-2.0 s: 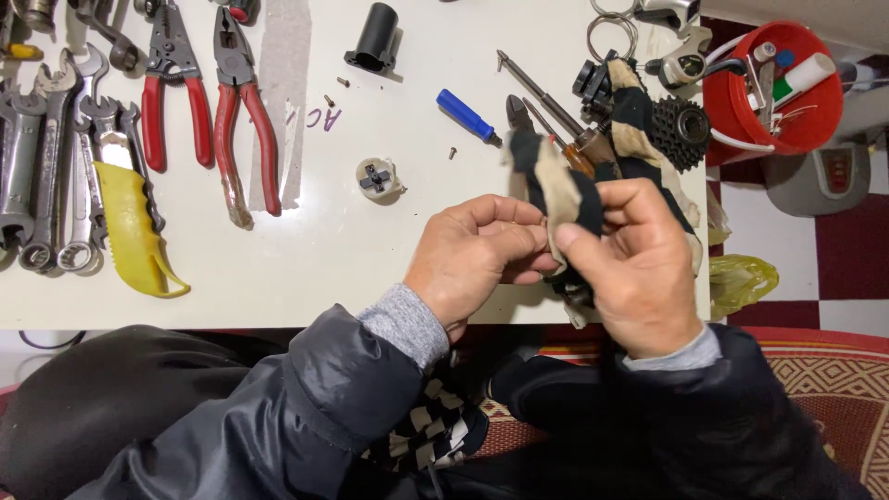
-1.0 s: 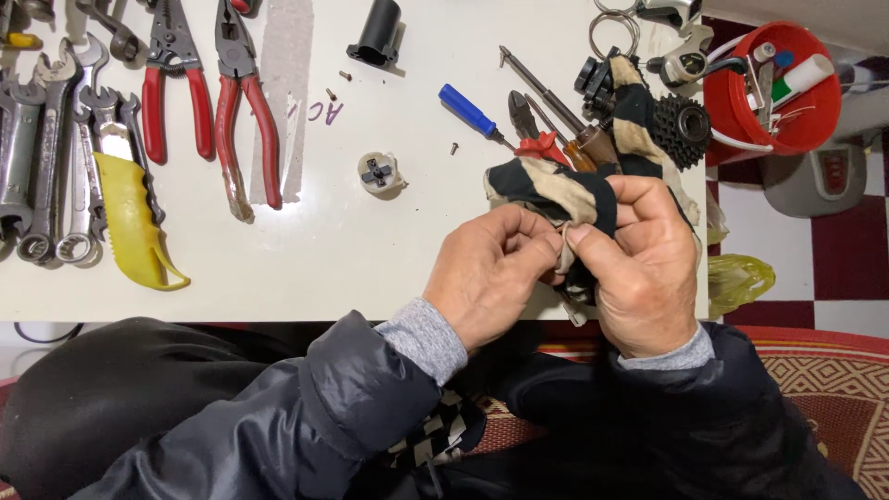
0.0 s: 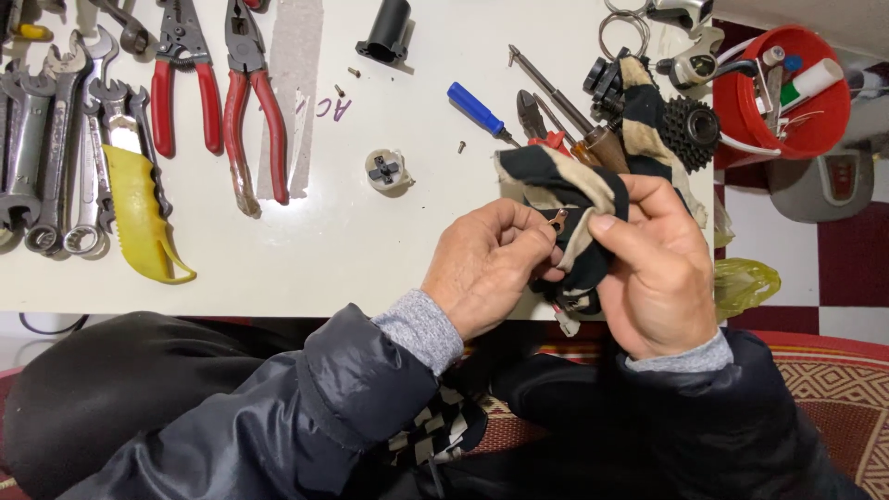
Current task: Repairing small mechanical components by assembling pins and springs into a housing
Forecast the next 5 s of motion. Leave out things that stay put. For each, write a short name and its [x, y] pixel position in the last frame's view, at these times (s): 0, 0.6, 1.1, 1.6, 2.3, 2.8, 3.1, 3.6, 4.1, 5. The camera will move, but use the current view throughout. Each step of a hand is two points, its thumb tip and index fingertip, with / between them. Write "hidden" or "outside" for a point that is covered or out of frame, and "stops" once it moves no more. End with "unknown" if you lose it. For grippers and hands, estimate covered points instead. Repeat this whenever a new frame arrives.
small copper contact plate: [557, 219] [564, 231] [560, 231] [566, 241] [560, 219] [563, 221] [567, 235] [568, 244] [563, 214] [574, 238]
left hand: [545, 238]/[550, 244] [552, 249]/[553, 261] [550, 260]/[546, 266] [553, 260]/[548, 268] [554, 228]/[554, 236] [553, 235]/[556, 240] [560, 248]/[557, 256] [556, 257]/[552, 267] [552, 223]/[558, 229] [587, 260]/[531, 258]
right hand: [601, 219]/[610, 190] [579, 231]/[599, 198] [598, 227]/[613, 190] [581, 238]/[603, 204] [608, 217]/[617, 177] [600, 219]/[609, 187] [584, 231]/[604, 199] [580, 242]/[605, 207] [605, 230]/[614, 196] [591, 240]/[593, 214]

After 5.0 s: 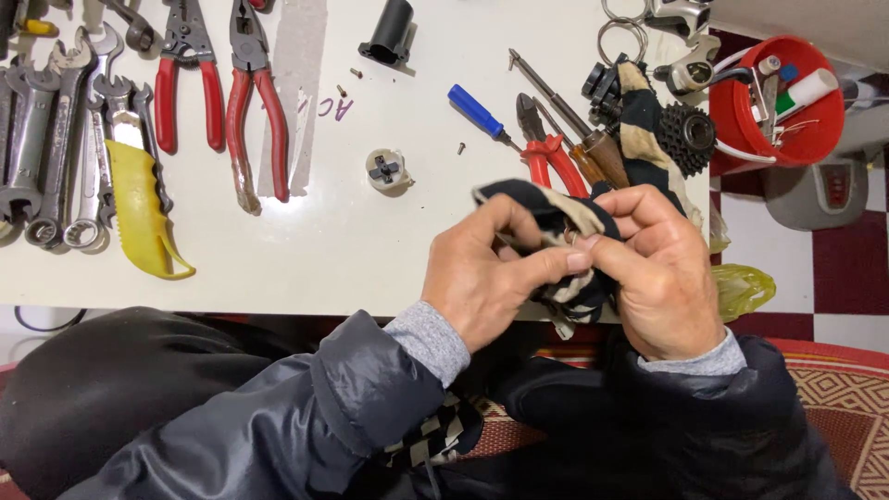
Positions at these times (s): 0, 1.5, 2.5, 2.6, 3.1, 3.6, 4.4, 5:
black and beige striped cloth: [576, 214] [576, 223] [576, 227] [559, 223] [598, 219] [593, 225] [583, 232] [566, 216]
small copper contact plate: [572, 237] [562, 222] [548, 219] [548, 219] [546, 221] [556, 227] stops
left hand: [585, 258]/[529, 257] [551, 232]/[559, 232] [534, 224]/[536, 234] [535, 230]/[539, 240] [532, 229]/[538, 235] [542, 230]/[544, 238] [537, 227]/[539, 239] [540, 225]/[547, 240]
right hand: [588, 240]/[591, 214] [599, 222]/[602, 221] [585, 212]/[584, 192] [569, 233]/[569, 210] [634, 199]/[652, 178] [613, 210]/[626, 187] [595, 220]/[607, 194] [569, 228]/[583, 202]

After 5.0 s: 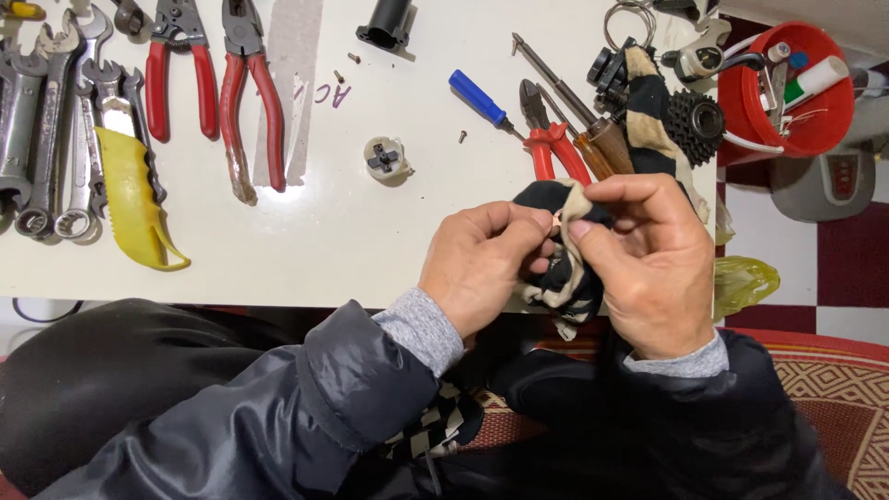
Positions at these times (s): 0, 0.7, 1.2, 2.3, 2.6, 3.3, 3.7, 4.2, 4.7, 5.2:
black and beige striped cloth: [574, 208] [570, 216] [591, 230] [593, 229] [575, 223] [588, 226] [580, 218] [582, 224] [565, 224] [571, 225]
small copper contact plate: [557, 219] [559, 225] [560, 228] [569, 226] [566, 225] [558, 224] [565, 240] [552, 222] [559, 241] [552, 228]
left hand: [547, 217]/[553, 233] [542, 229]/[546, 244] [542, 229]/[545, 248] [557, 231]/[556, 243] [551, 245]/[548, 256] [539, 241]/[548, 242] [549, 252]/[549, 258] [535, 231]/[539, 242] [555, 260]/[553, 263] [559, 252]/[562, 254]
right hand: [576, 221]/[592, 194] [566, 227]/[587, 200] [602, 212]/[620, 190] [611, 219]/[625, 187] [581, 231]/[591, 202] [599, 218]/[616, 184] [585, 226]/[597, 197] [601, 213]/[613, 180] [583, 233]/[591, 208] [583, 230]/[606, 206]

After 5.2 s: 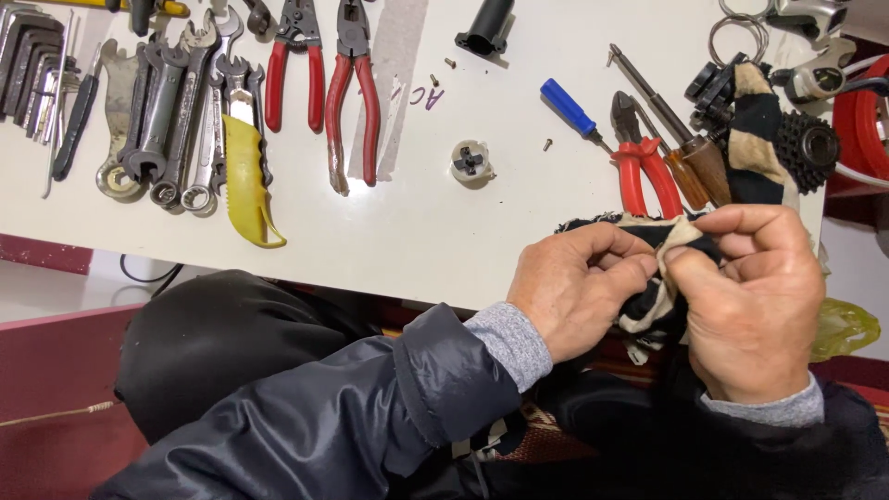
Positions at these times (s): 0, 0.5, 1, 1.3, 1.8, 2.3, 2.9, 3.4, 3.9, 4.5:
black and beige striped cloth: [670, 239] [713, 229] [664, 231] [710, 191] stops
small copper contact plate: [643, 241] [636, 227] [636, 227] [608, 218] [573, 215] [570, 219] [564, 213] [555, 195] stops
left hand: [649, 266]/[650, 269] [631, 239]/[638, 234] [637, 244]/[632, 239] [610, 228]/[610, 230] [572, 224]/[576, 228] [565, 217]/[574, 224] [557, 216]/[567, 219] [544, 202]/[546, 205] [533, 200]/[544, 200] [534, 196]/[548, 199]
right hand: [674, 246]/[705, 223] [743, 203]/[778, 181] [691, 231]/[688, 191] [617, 246]/[633, 196] [576, 235]/[578, 197] [570, 232]/[579, 194] [568, 220]/[564, 190] [580, 190]/[565, 184] [567, 193]/[558, 203] [571, 197]/[575, 189]

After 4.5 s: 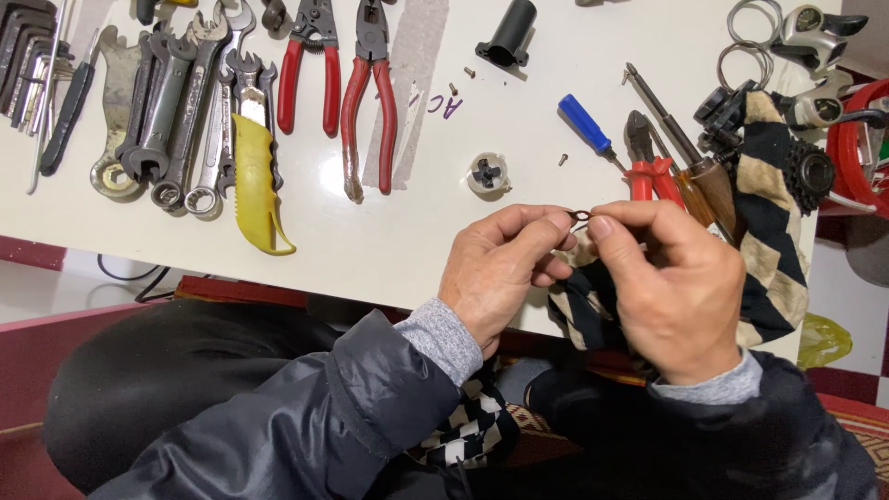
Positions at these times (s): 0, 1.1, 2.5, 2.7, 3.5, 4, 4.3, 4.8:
small copper contact plate: [581, 215] [563, 209] [511, 192] [513, 194] stops
round white plastic housing: [488, 174] [488, 174] [508, 194] [510, 195] stops
left hand: [562, 218]/[574, 221] [500, 222]/[490, 140] [507, 220]/[496, 176] [508, 217]/[497, 180] [504, 176]/[496, 171] [509, 177]/[501, 178] [507, 177]/[500, 182] [502, 182]/[500, 182]
right hand: [601, 221]/[601, 213] [576, 220]/[575, 227] [525, 201]/[523, 206] stops

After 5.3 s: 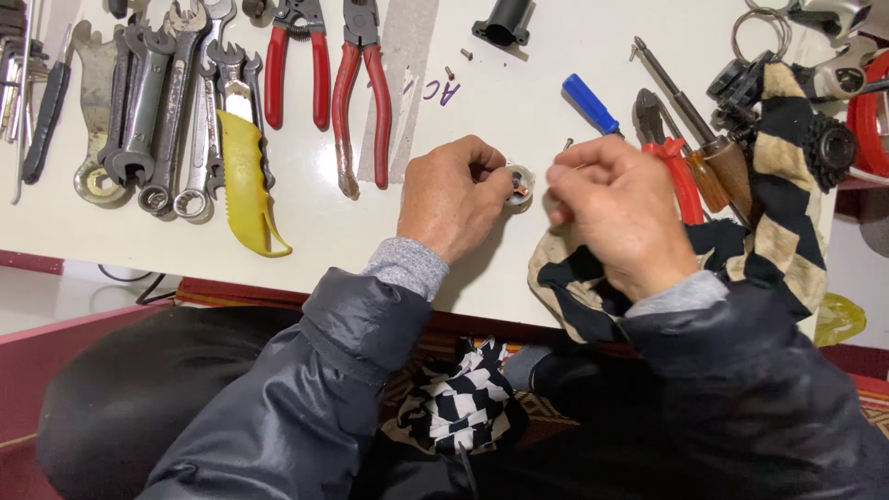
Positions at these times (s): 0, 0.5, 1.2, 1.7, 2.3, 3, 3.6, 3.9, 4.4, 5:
black and beige striped cloth: [747, 250] [734, 255] [750, 240] [785, 237] [856, 232] stops
black switch cap with wires and white connector: hidden hidden [640, 315] [640, 315] [643, 311] [655, 306] [646, 290] [696, 271] [725, 280] [711, 296]
left hand: [504, 174]/[500, 168] [521, 217]/[510, 152] [526, 210]/[513, 160] [542, 213]/[515, 141] [628, 328]/[627, 305] [662, 344]/[646, 292] [610, 303]/[603, 281] [619, 336]/[611, 302] [661, 338]/[650, 294] [656, 327]/[651, 295]
right hand: [546, 170]/[551, 161] [565, 302]/[586, 277] [851, 233]/[875, 220] unknown

